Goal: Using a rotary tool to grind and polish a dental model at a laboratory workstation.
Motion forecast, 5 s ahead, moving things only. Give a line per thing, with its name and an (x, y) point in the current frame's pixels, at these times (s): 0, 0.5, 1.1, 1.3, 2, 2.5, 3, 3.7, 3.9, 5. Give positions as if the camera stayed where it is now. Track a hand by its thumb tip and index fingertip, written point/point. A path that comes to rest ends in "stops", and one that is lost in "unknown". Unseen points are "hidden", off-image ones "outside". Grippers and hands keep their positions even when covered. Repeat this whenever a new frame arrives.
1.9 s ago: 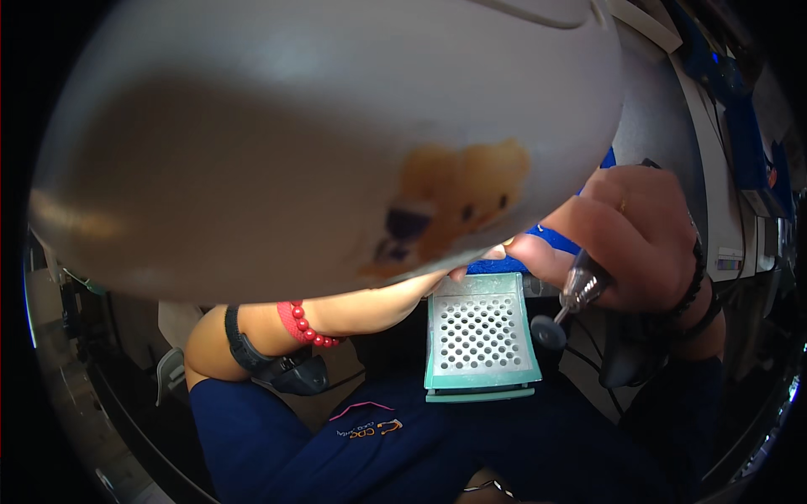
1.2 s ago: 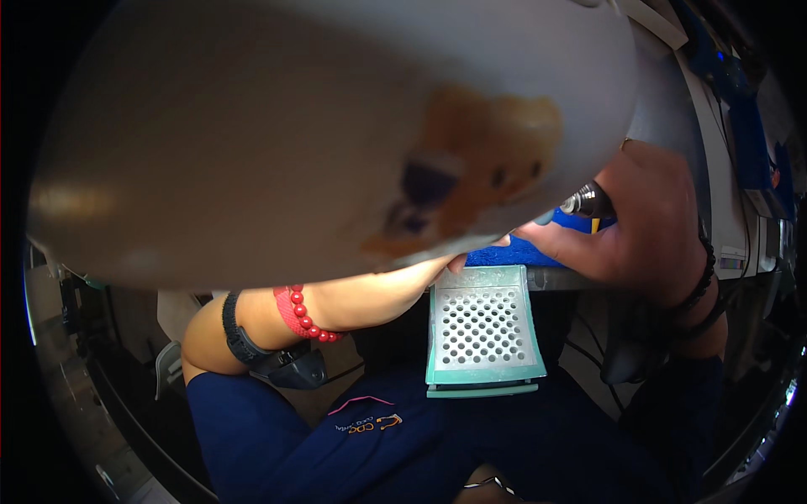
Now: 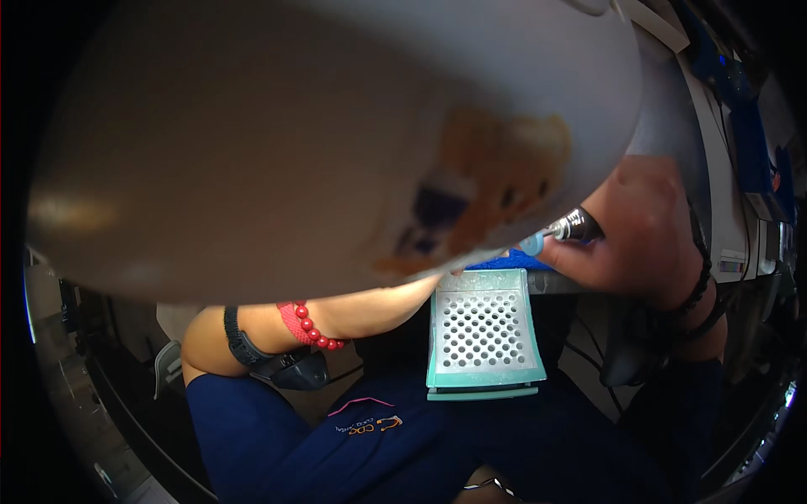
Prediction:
rotary handpiece with blue wheel: (581, 226) (581, 226) (577, 227) (577, 227) (611, 134) (652, 143) stops
left hand: (447, 238)/(464, 228) (446, 238)/(462, 230) (444, 236)/(457, 231) (446, 238)/(458, 233) (433, 216)/(447, 206) (424, 233)/(435, 217) (433, 237)/(444, 218) (448, 245)/(460, 223) (462, 244)/(474, 223) (468, 231)/(488, 212)
right hand: (559, 242)/(597, 231) (561, 245)/(594, 228) (557, 248)/(592, 231) (559, 246)/(591, 229) (572, 124)/(600, 101) (558, 204)/(548, 167) (540, 231)/(540, 170) (530, 262)/(546, 219) (523, 271)/(554, 241) (536, 254)/(548, 246)

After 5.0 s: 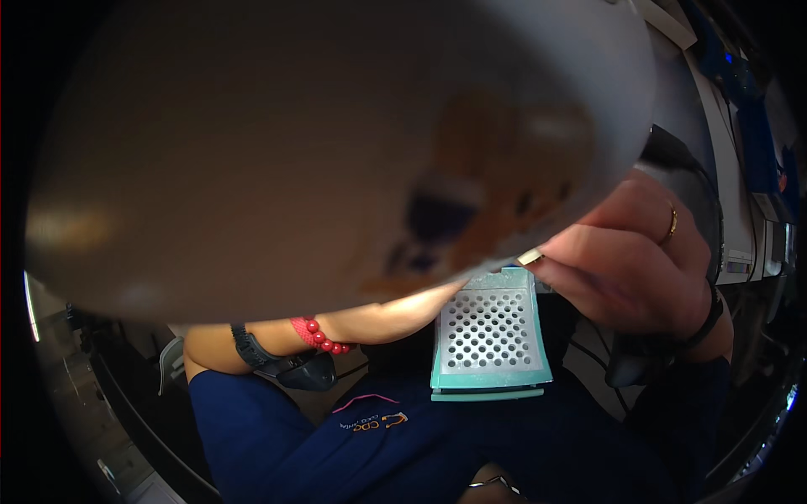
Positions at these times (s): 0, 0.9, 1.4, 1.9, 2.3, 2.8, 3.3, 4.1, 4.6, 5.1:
rotary handpiece with blue wheel: (664, 147) (664, 147) (664, 147) (631, 140) (638, 128) (596, 204) (591, 208) (593, 213) stops
left hand: (476, 229)/(497, 209) (485, 229)/(502, 208) (475, 233)/(497, 208) (469, 190)/(489, 174) (480, 211)/(496, 192) (499, 231)/(518, 222) (494, 230)/(508, 224) (490, 234)/(504, 229) (484, 230)/(494, 228) (500, 236)/(508, 237)
right hand: (546, 254)/(560, 246) (531, 273)/(562, 211) (534, 268)/(572, 219) (609, 137)/(609, 90) (598, 117)/(616, 81) (558, 222)/(594, 195) (568, 223)/(585, 194) (569, 234)/(584, 201) stops

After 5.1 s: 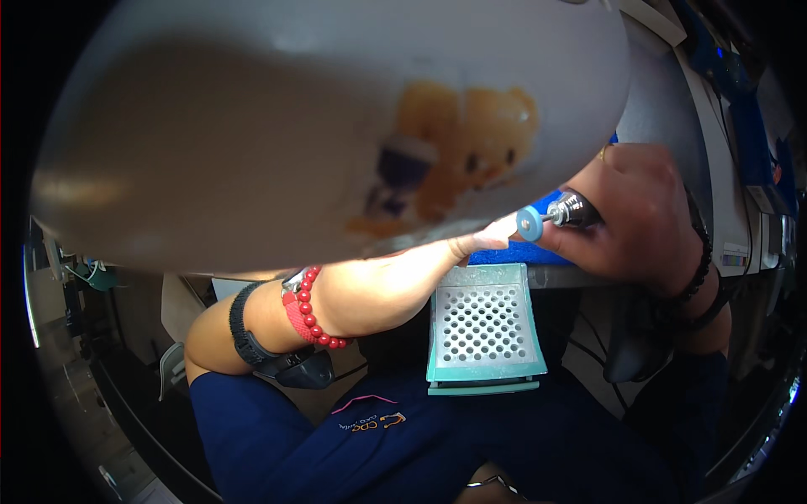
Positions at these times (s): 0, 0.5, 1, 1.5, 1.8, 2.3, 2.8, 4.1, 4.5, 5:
rotary handpiece with blue wheel: (577, 210) (578, 210) (595, 171) (623, 152) (643, 138) stops
plaster dental model: hidden hidden hidden hidden hidden (529, 209) (524, 229) (524, 235) (520, 242) (522, 252)
left hand: (488, 232)/(497, 233) (498, 238)/(504, 238) (468, 219)/(482, 217) (448, 201)/(459, 183) (452, 203)/(463, 181) (457, 212)/(471, 194) (450, 231)/(469, 208) (470, 245)/(492, 205) (486, 265)/(511, 216) (484, 257)/(499, 217)
right hand: (557, 232)/(571, 201) (559, 234)/(570, 200) (568, 196)/(573, 160) (564, 186)/(569, 144) (532, 215)/(535, 179) (531, 224)/(530, 184) (527, 239)/(538, 199) (528, 250)/(555, 227) (522, 285)/(555, 234) (514, 289)/(547, 245)

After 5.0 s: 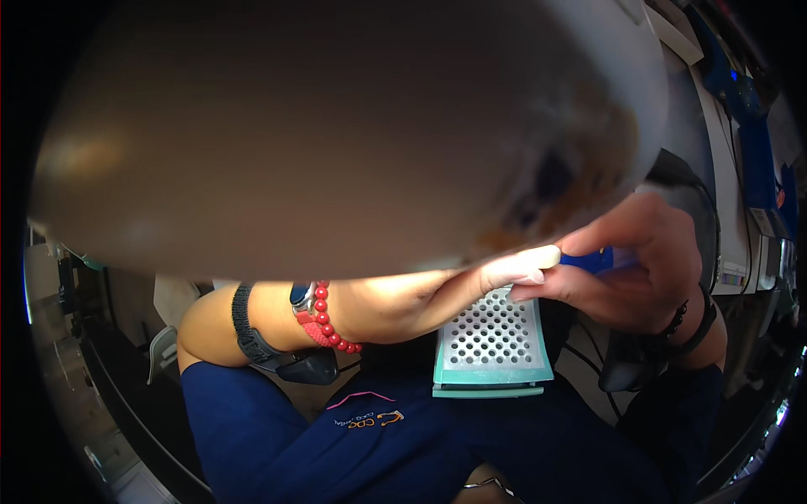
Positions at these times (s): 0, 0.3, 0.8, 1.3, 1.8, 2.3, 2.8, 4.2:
plaster dental model: (540, 257) (533, 251) (532, 254) (544, 252) (546, 248) (548, 243) (547, 248) (544, 238)
left hand: (500, 259)/(518, 220) (490, 260)/(499, 225) (506, 258)/(517, 249) (497, 248)/(520, 231) (484, 242)/(500, 212) (486, 238)/(497, 213) (488, 232)/(504, 217) (482, 224)/(491, 214)
right hand: (528, 293)/(568, 252) (529, 280)/(561, 246) (529, 277)/(561, 249) (547, 259)/(572, 242) (546, 257)/(577, 231) (544, 256)/(586, 228) (552, 256)/(580, 228) (552, 253)/(517, 184)

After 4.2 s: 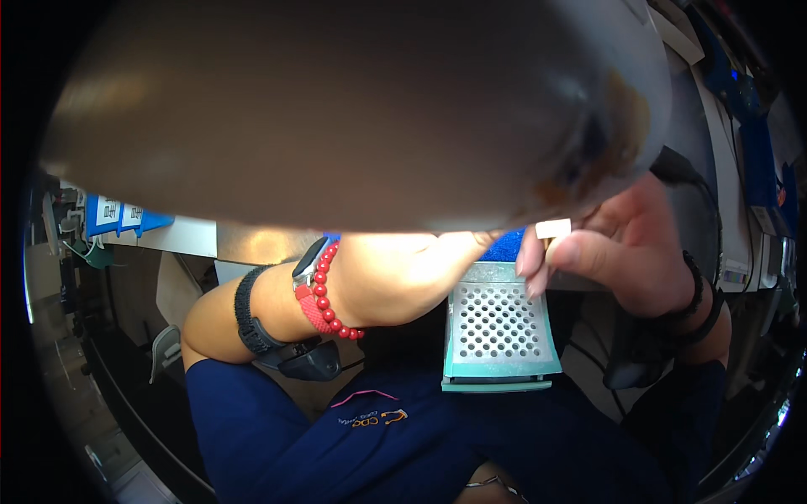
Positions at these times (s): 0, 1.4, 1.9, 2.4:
plaster dental model: (552, 228) (537, 203) (536, 206) (536, 210)
left hand: (491, 216)/(500, 206) (512, 255)/(515, 197) (512, 246)/(511, 191) (516, 252)/(511, 193)
right hand: (560, 243)/(525, 176) (553, 231)/(579, 192) (558, 237)/(580, 200) (557, 233)/(579, 203)

